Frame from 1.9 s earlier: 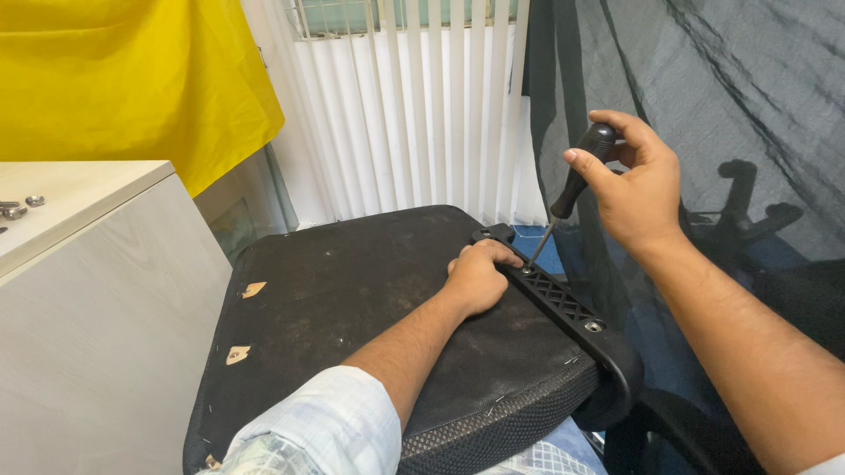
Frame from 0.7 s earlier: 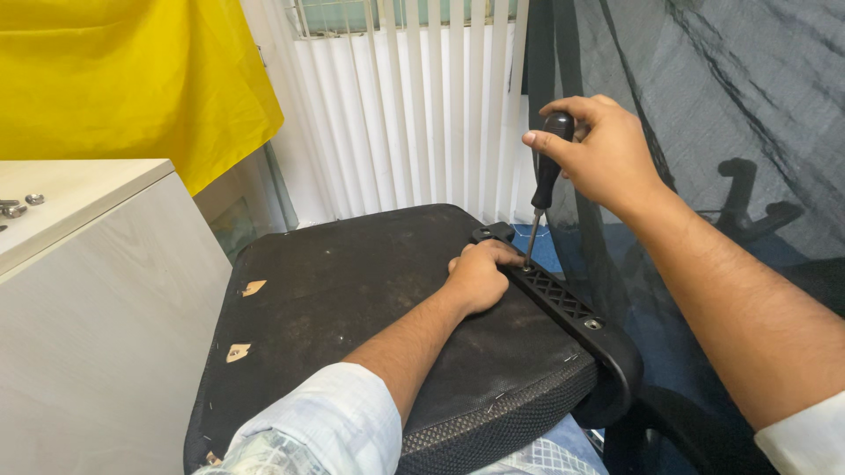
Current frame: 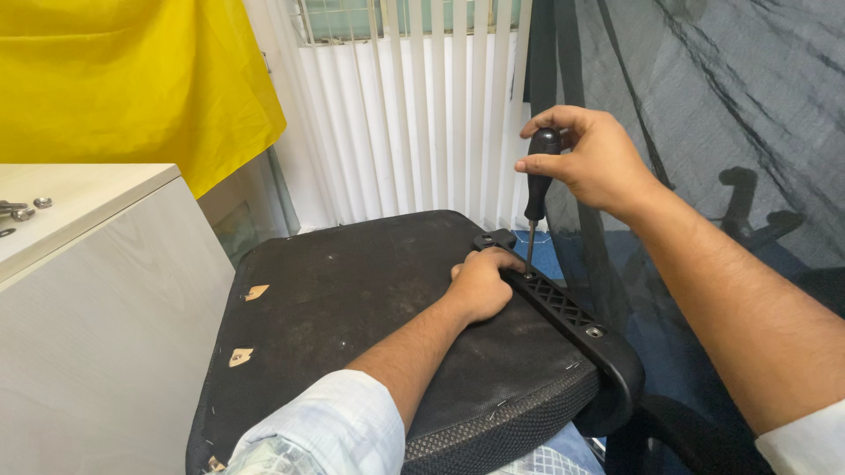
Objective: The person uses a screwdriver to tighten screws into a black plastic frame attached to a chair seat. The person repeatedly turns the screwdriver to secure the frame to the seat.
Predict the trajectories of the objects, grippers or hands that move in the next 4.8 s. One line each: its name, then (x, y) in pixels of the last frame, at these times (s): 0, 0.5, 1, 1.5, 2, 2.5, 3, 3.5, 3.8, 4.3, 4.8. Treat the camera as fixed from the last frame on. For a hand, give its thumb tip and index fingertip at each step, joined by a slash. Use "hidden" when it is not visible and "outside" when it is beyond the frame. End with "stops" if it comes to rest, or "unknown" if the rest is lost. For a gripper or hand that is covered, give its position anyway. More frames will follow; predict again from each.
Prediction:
black-handled screwdriver: (537, 201) (542, 203) (537, 201) (531, 203) (530, 202) (533, 201) (566, 201) (621, 224) (623, 263) (627, 258) (631, 251)
left hand: (500, 287)/(524, 269) (498, 282)/(522, 268) (501, 284)/(521, 260) (503, 286)/(524, 271) (503, 286)/(523, 266) (502, 287)/(521, 267) (507, 281)/(527, 269) (526, 276)/(536, 274) (533, 278)/(535, 272) (531, 270)/(530, 272) (544, 266)/(529, 273)
right hand: (527, 169)/(530, 146) (532, 175)/(532, 144) (521, 171)/(525, 140) (511, 168)/(514, 147) (508, 169)/(513, 144) (523, 166)/(516, 141) (585, 159)/(586, 126) (664, 190)/(673, 163) (692, 244)/(693, 230) (696, 234)/(704, 225) (673, 207)/(692, 202)

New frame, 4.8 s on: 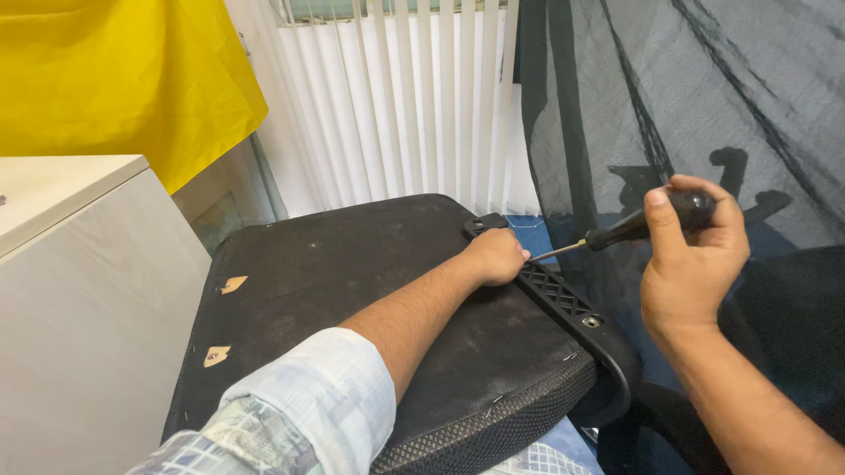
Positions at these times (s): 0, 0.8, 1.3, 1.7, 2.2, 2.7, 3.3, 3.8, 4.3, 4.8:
black-handled screwdriver: (610, 235) (576, 265) (487, 213) (382, 234) (341, 253) (361, 252) hidden hidden hidden hidden
black chair seat: (372, 325) (372, 325) (372, 325) (372, 325) (372, 325) (372, 325) (310, 333) (347, 319) (376, 307) (338, 317)
black plastic armrest frame: (562, 300) (562, 300) (562, 300) (562, 300) (562, 300) (562, 300) hidden hidden hidden (502, 256)
silver screw: (526, 260) (513, 244) (395, 225) (121, 213) outside hidden hidden hidden hidden hidden
left hand: (528, 252)/(513, 260) (519, 239)/(514, 237) (399, 223)/(393, 222) (153, 213)/(143, 208) outside outside (274, 315)/(233, 303) (287, 291)/(253, 299) (272, 287)/(255, 302) (205, 306)/(199, 326)
right hand: (651, 189)/(670, 183) (581, 270)/(610, 229) (576, 162)/(555, 180) (444, 199)/(435, 208) (394, 217)/(387, 224) (415, 213)/(409, 220) unknown

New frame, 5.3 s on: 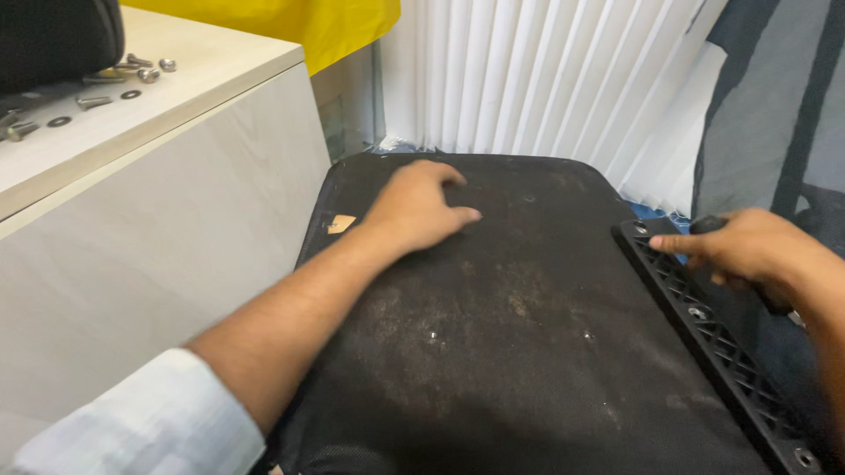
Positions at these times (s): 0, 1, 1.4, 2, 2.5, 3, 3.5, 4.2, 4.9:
black-handled screwdriver: (758, 280) (750, 204) (757, 216) (741, 202) (726, 211) (728, 208) (735, 205) (747, 210) (751, 217)
black chair seat: (488, 323) (532, 327) stops
black plastic armrest frame: (720, 346) (757, 414) stops
silver screw: (640, 230) (640, 230) (640, 230) (640, 230) (695, 292) (699, 289) (703, 282) (703, 284) (699, 288)
left hand: (471, 216)/(454, 181) (674, 311)/(658, 278) (694, 319)/(681, 285) (689, 279)/(685, 278) (693, 285)/(686, 285) (694, 286)/(684, 285) (681, 281)/(683, 275) (671, 276)/(684, 276) (666, 280)/(677, 279)
right hand: (657, 251)/(707, 273) (790, 146)/(781, 144) (794, 157)/(801, 146) (750, 164)/(782, 130) (721, 162)/(757, 155) (721, 160)/(739, 156) (734, 166)/(755, 131) (755, 163)/(776, 133) (766, 170)/(791, 143)

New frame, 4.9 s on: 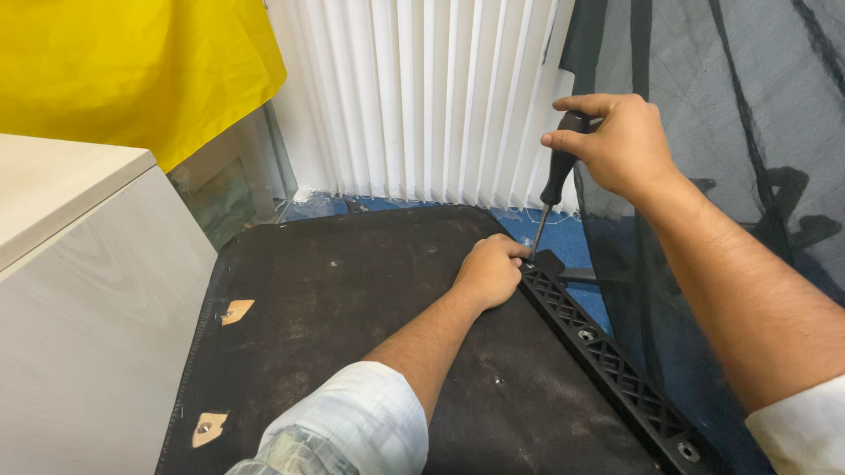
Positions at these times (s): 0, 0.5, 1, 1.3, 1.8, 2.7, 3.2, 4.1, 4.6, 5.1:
black-handled screwdriver: (554, 186) (551, 186) (562, 190) (553, 192) (536, 196) (542, 192) (541, 190) (536, 197) (540, 194) (546, 194)
right hand: (549, 143)/(561, 113) (540, 140)/(550, 117) (572, 143)/(575, 119) (549, 145)/(559, 118) (532, 153)/(522, 123) (533, 150)/(540, 124) (520, 153)/(536, 125) (506, 161)/(522, 133) (531, 150)/(522, 127) (538, 151)/(542, 118)

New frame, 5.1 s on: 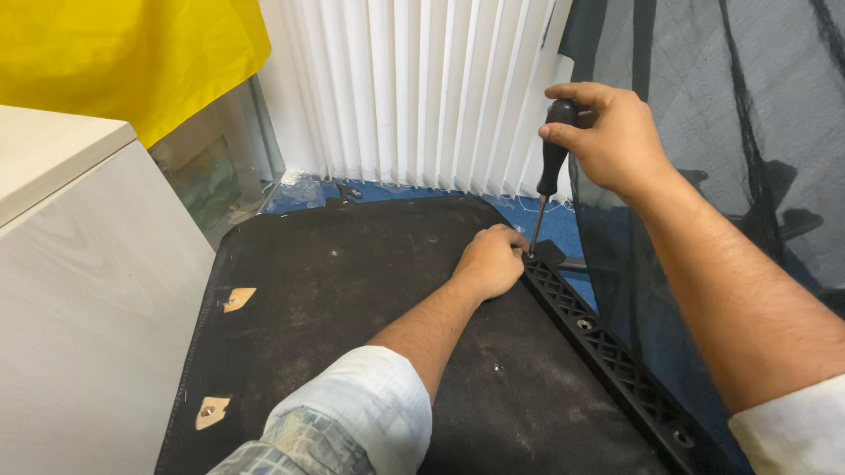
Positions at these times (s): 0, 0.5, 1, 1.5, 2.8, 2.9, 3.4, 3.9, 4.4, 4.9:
right hand: (543, 134)/(548, 99) (551, 136)/(565, 108) (543, 132)/(557, 107) (554, 128)/(555, 99) (547, 127)/(539, 99) (541, 124)/(549, 105) (564, 121)/(555, 103) (559, 118)/(554, 97) (551, 117)/(549, 86) (546, 115)/(552, 89)

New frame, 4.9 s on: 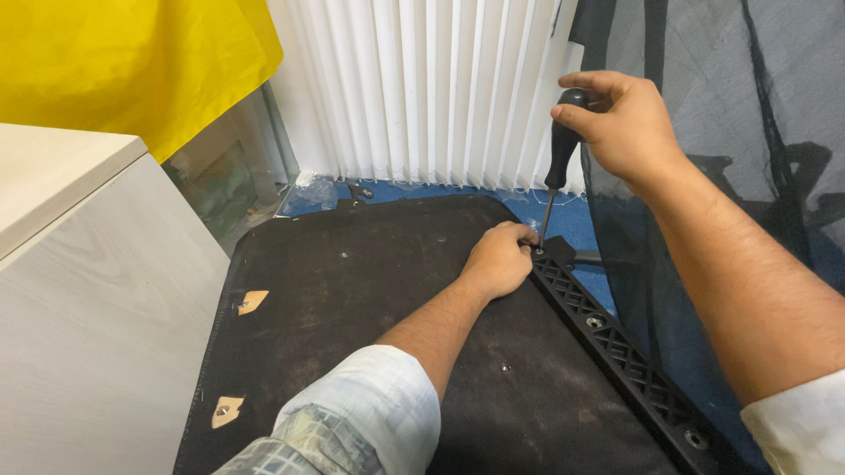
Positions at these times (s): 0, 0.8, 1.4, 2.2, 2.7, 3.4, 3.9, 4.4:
right hand: (556, 113)/(562, 85) (559, 108)/(560, 95) (553, 109)/(559, 93) (555, 120)/(562, 98) (549, 119)/(561, 99) (550, 121)/(556, 103) (548, 116)/(557, 100) (564, 112)/(564, 97)

